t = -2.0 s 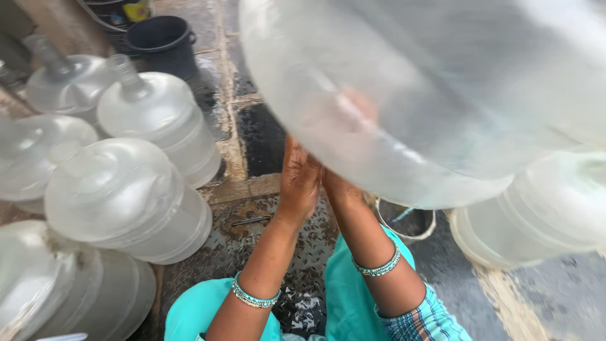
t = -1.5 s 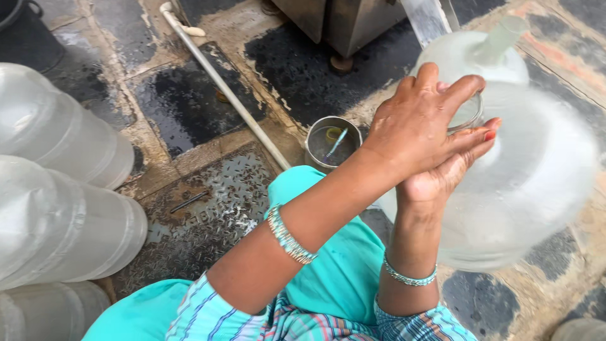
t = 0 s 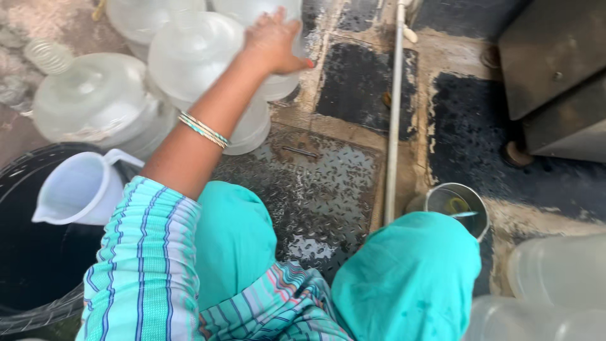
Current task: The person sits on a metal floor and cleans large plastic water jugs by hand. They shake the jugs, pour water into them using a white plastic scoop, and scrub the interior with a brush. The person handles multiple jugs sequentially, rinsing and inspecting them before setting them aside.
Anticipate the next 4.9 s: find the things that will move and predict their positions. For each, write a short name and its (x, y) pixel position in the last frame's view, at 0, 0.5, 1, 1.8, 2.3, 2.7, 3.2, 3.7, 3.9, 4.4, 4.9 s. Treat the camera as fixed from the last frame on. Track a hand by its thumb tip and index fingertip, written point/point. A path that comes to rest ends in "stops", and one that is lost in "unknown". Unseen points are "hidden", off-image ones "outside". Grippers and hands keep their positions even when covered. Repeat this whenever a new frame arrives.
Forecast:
large translucent plastic water jug: (208, 83) (219, 82) (285, 113) (337, 143) (345, 150) (352, 154) (353, 155) (347, 149) (347, 147) (379, 151) (368, 156)
handful of dark gravel: hidden hidden hidden hidden hidden hidden hidden (439, 194) (451, 190) (476, 197) (556, 170)
left hand: (311, 70)/(296, 23) (217, 28)/(191, 11) (275, 76)/(272, 51) (377, 123)/(378, 93) (386, 131)/(394, 102) (385, 135)/(395, 103) (383, 138)/(393, 105) (392, 137)/(400, 107) (400, 139)/(408, 111) (487, 163)/(492, 135) (489, 182)/(501, 158)

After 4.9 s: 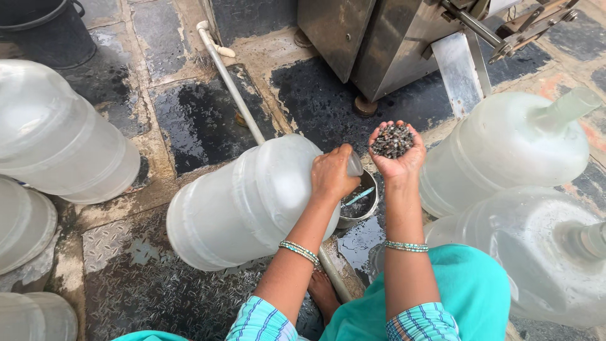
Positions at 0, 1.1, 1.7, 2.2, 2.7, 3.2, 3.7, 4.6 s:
large translucent plastic water jug: (256, 202) (268, 204) (277, 197) (276, 197) (270, 191) (232, 180) (214, 174) (239, 173)
left hand: (354, 180)/(349, 155) (372, 171)/(364, 150) (374, 162)/(365, 138) (372, 164)/(363, 138) (361, 163)/(351, 135) (270, 162)/(253, 137) (242, 164)/(225, 140) (282, 157)/(266, 131)
right hand: (409, 127)/(403, 125) (404, 133)/(395, 133) (402, 120)/(396, 124) (410, 121)/(384, 129) (411, 119)/(409, 138) (324, 197)/(328, 193) (323, 200)/(329, 180) (357, 176)/(348, 174)

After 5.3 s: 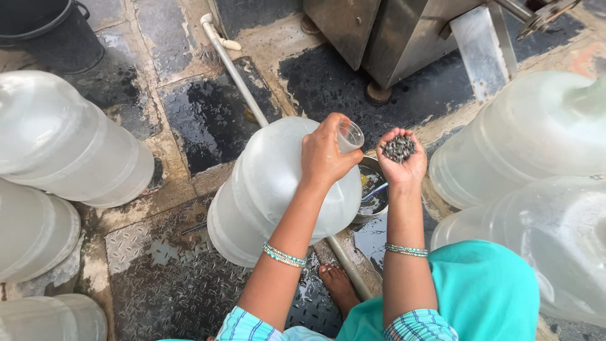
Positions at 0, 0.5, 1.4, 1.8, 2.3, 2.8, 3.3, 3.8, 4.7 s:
large translucent plastic water jug: (282, 189) (283, 189) (280, 190) (264, 189) (215, 197) (190, 229) (192, 264) (202, 252) (168, 278)
handful of dark gravel: (399, 149) (386, 119) hidden hidden hidden hidden hidden hidden hidden
purple and teal toothbrush: (375, 191) (375, 191) (375, 191) (375, 191) (375, 191) (363, 200) (307, 107) (224, 100) (59, 263)
left hand: (358, 149)/(346, 122) (373, 148)/(360, 124) (370, 148)/(358, 126) (332, 157)/(317, 130) (238, 187)/(213, 166) (203, 186)/(177, 174) (206, 215)/(183, 187) (198, 216)/(164, 178) (171, 251)/(172, 194)
right hand: (410, 133)/(410, 133) (411, 92)/(391, 105) (419, 94)/(373, 108) (430, 116)/(410, 125) (334, 185)/(341, 167) (374, 201)/(373, 190) (341, 108)/(341, 99) (265, 109)/(266, 100) (99, 228)/(138, 221)

